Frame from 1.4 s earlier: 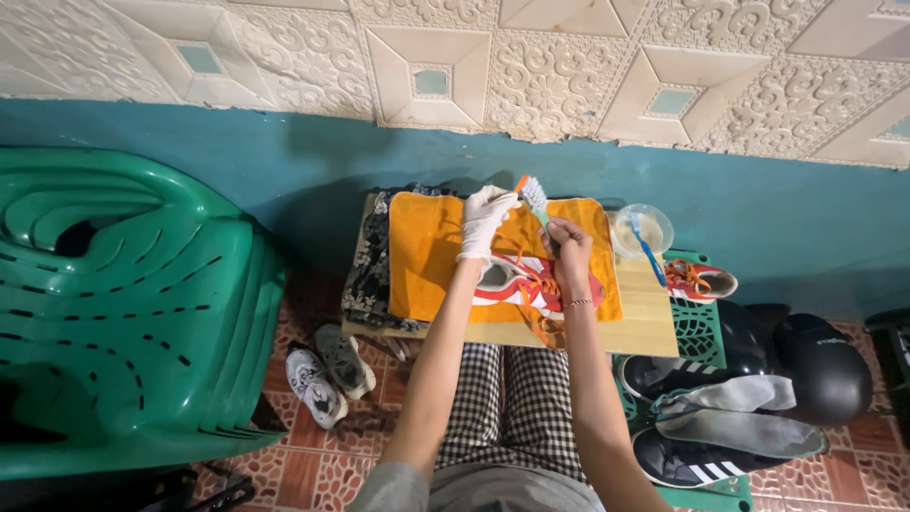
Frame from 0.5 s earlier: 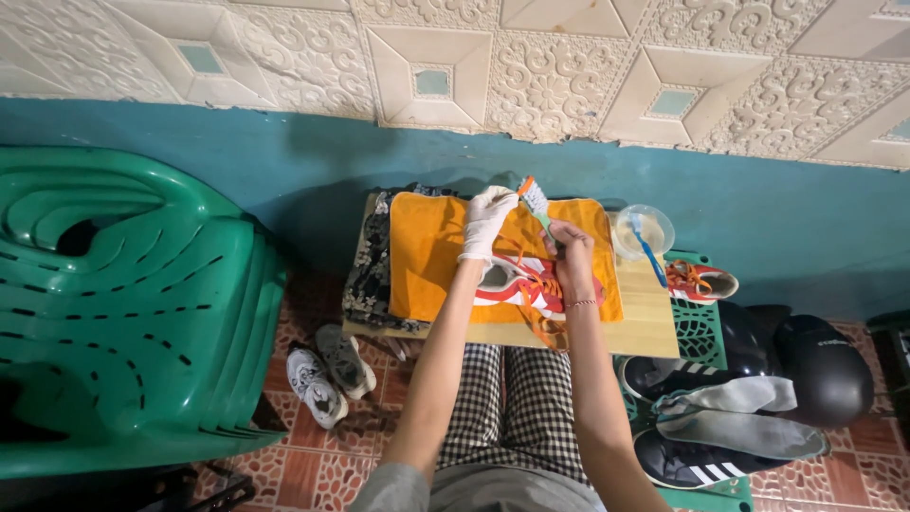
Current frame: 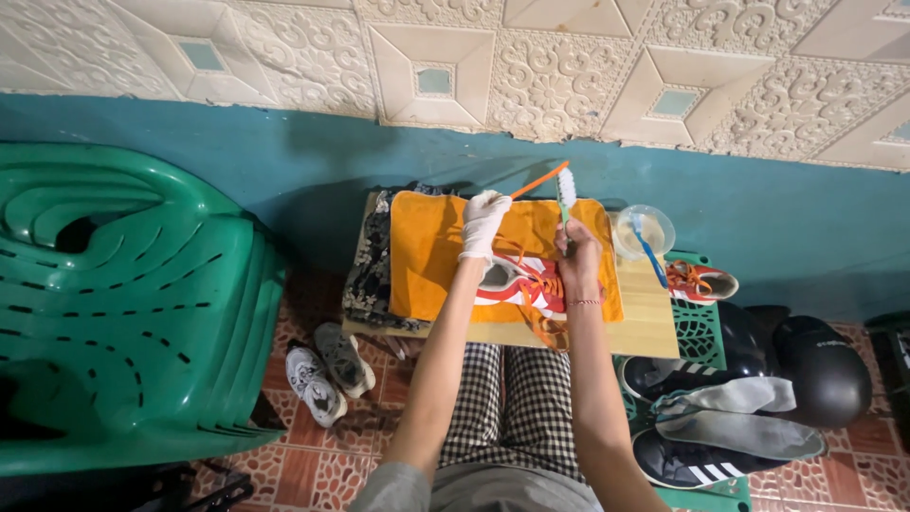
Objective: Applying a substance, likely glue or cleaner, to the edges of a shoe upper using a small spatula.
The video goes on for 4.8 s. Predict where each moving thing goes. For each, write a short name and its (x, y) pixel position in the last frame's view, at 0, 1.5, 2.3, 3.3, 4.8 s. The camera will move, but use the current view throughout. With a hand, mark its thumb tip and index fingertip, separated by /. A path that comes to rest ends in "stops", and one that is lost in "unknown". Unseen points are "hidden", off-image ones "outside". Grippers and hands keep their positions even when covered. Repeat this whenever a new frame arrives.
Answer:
green scrub brush with white bristles: (566, 201) (549, 213) (558, 216) stops
orange shoelace: (522, 191) (511, 195) (522, 206) stops
left hand: (512, 199)/(507, 198) (518, 198)/(517, 178) (534, 239)/(531, 185) (546, 239)/(536, 189) (534, 247)/(536, 187)
right hand: (568, 223)/(564, 213) (577, 209)/(571, 211) (584, 217)/(583, 219) stops

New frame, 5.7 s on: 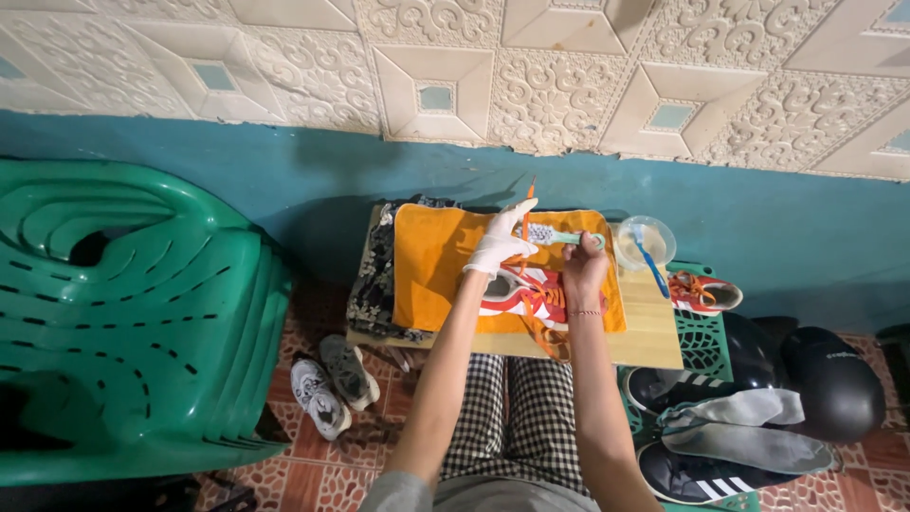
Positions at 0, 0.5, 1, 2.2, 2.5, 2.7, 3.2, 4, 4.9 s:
orange shoelace: (525, 228) (522, 226) (525, 221) (521, 223) (522, 223) (520, 225) (521, 205) (514, 208) (516, 220)
left hand: (535, 260)/(538, 203) (538, 260)/(539, 204) (539, 260)/(539, 204) (537, 253)/(532, 196) (535, 252)/(531, 195) (536, 254)/(532, 195) (526, 213)/(522, 188) (523, 221)/(516, 189) (518, 211)/(519, 198)

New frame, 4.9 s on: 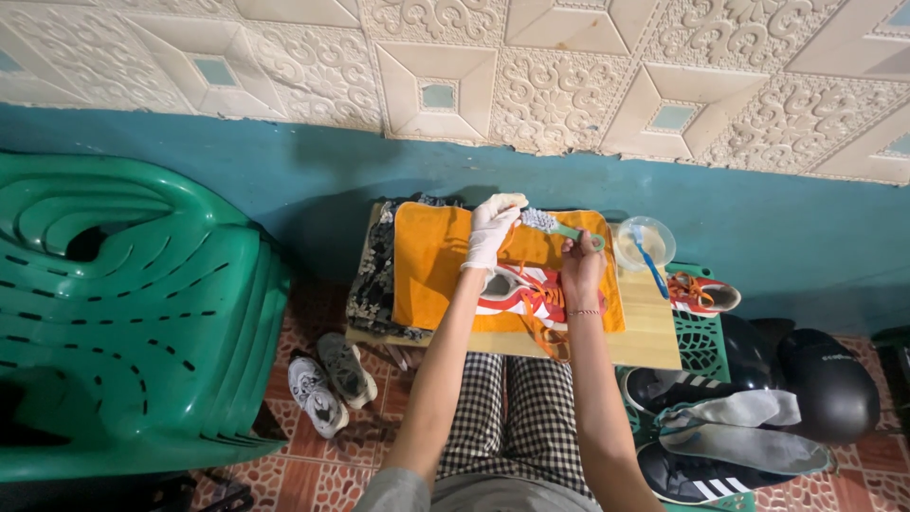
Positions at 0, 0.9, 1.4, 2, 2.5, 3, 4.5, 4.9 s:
left hand: (519, 209)/(521, 196) (535, 236)/(535, 198) (535, 239)/(535, 198) (538, 244)/(537, 199) (538, 244)/(535, 199) (534, 243)/(530, 193) (544, 240)/(535, 201) (536, 217)/(516, 202)

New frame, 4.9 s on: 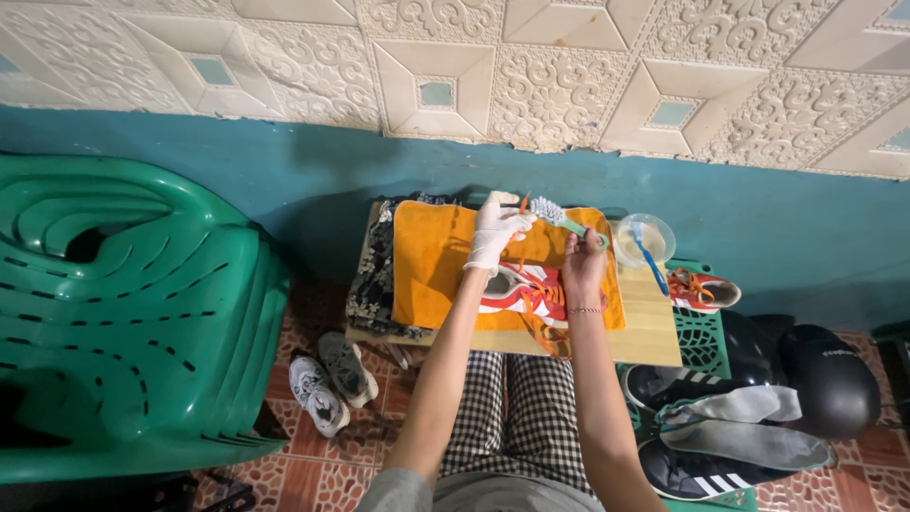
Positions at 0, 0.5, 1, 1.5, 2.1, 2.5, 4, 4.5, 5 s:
green scrub brush with white bristles: (566, 222) (563, 224) (563, 224) (561, 224) (557, 227) (560, 226) (558, 214) (537, 214) (537, 215)
left hand: (536, 214)/(516, 199) (527, 212)/(526, 205) (513, 201)/(522, 196) (521, 214)/(520, 196) (519, 218)/(506, 188) (526, 219)/(509, 191) (515, 211)/(514, 208) (514, 203)/(510, 202) (521, 207)/(518, 202)
right hand: (594, 226)/(593, 231) (594, 225)/(593, 229) (593, 226)/(591, 229) (590, 226)/(588, 225) (585, 226)/(583, 227) (586, 226)/(585, 227) (586, 225)/(586, 224) (542, 237)/(548, 215) (547, 237)/(551, 220)

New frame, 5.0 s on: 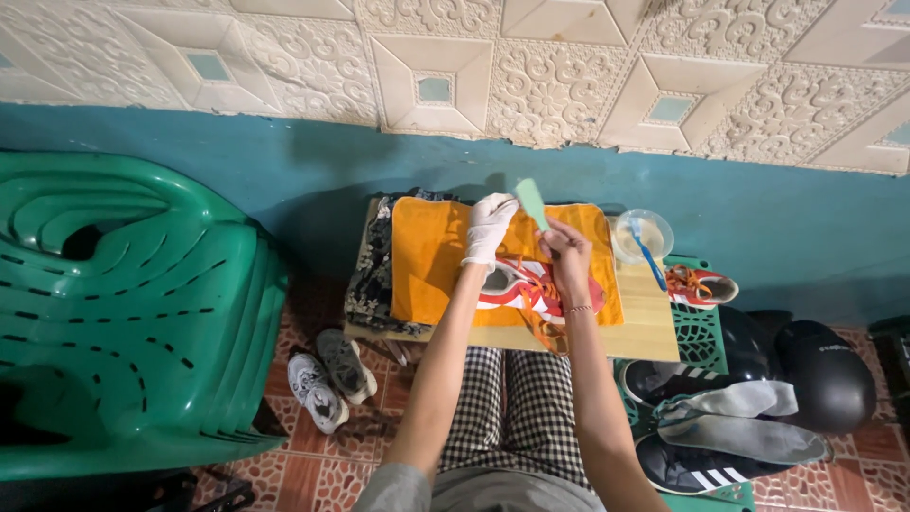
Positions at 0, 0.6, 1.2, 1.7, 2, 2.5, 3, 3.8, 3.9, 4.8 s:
green scrub brush with white bristles: (536, 210) (540, 208) (548, 206) (545, 208) (544, 210) (562, 204) (550, 210) (589, 208) (579, 207) (535, 216)
orange shoelace: (515, 213) (520, 213) (529, 227) (528, 232) (519, 224) (524, 216) (528, 217) (523, 248) (533, 217) (521, 222)
left hand: (520, 202)/(518, 198) (524, 201)/(520, 197) (534, 219)/(531, 213) (538, 225)/(535, 214) (522, 213)/(517, 201) (528, 208)/(516, 199) (529, 210)/(515, 202) (546, 240)/(543, 233) (542, 222)/(537, 216) (524, 194)/(509, 188)
right hand: (547, 232)/(550, 215) (549, 233)/(551, 216) (556, 224)/(555, 220) (553, 227)/(551, 224) (555, 228)/(552, 228) (551, 224)/(554, 221) (527, 232)/(535, 231) (566, 218)/(565, 220) (553, 222)/(554, 218) (524, 240)/(532, 230)

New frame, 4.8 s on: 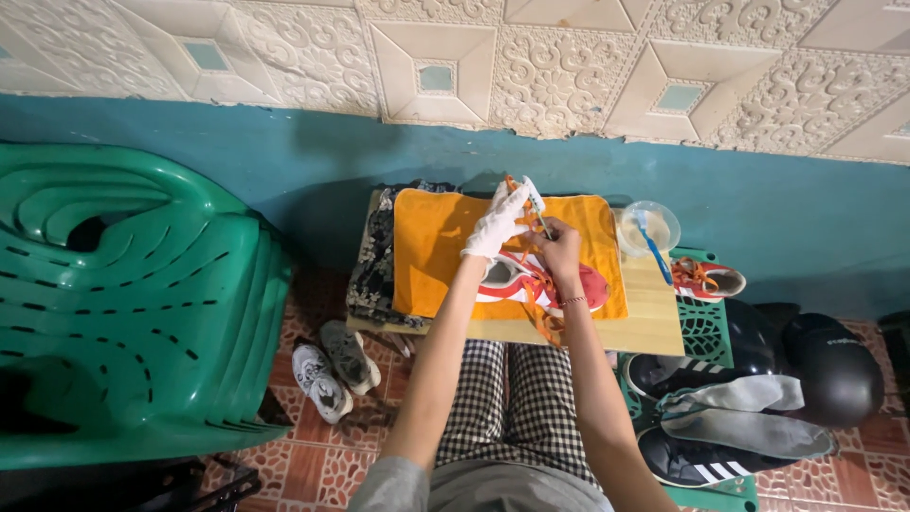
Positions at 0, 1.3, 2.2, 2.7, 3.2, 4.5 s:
green scrub brush with white bristles: (537, 208) (526, 221) (550, 236) (550, 239) (543, 225) (550, 237)
orange shoelace: (523, 213) (520, 232) (512, 213) stops
left hand: (526, 186)/(512, 179) (516, 185)/(506, 185) (512, 184)/(502, 187) stops
right hand: (527, 232)/(535, 221) (533, 229)/(538, 224) (579, 212)/(576, 214) (580, 213)/(576, 216) (571, 211)/(570, 204) (577, 212)/(578, 216)

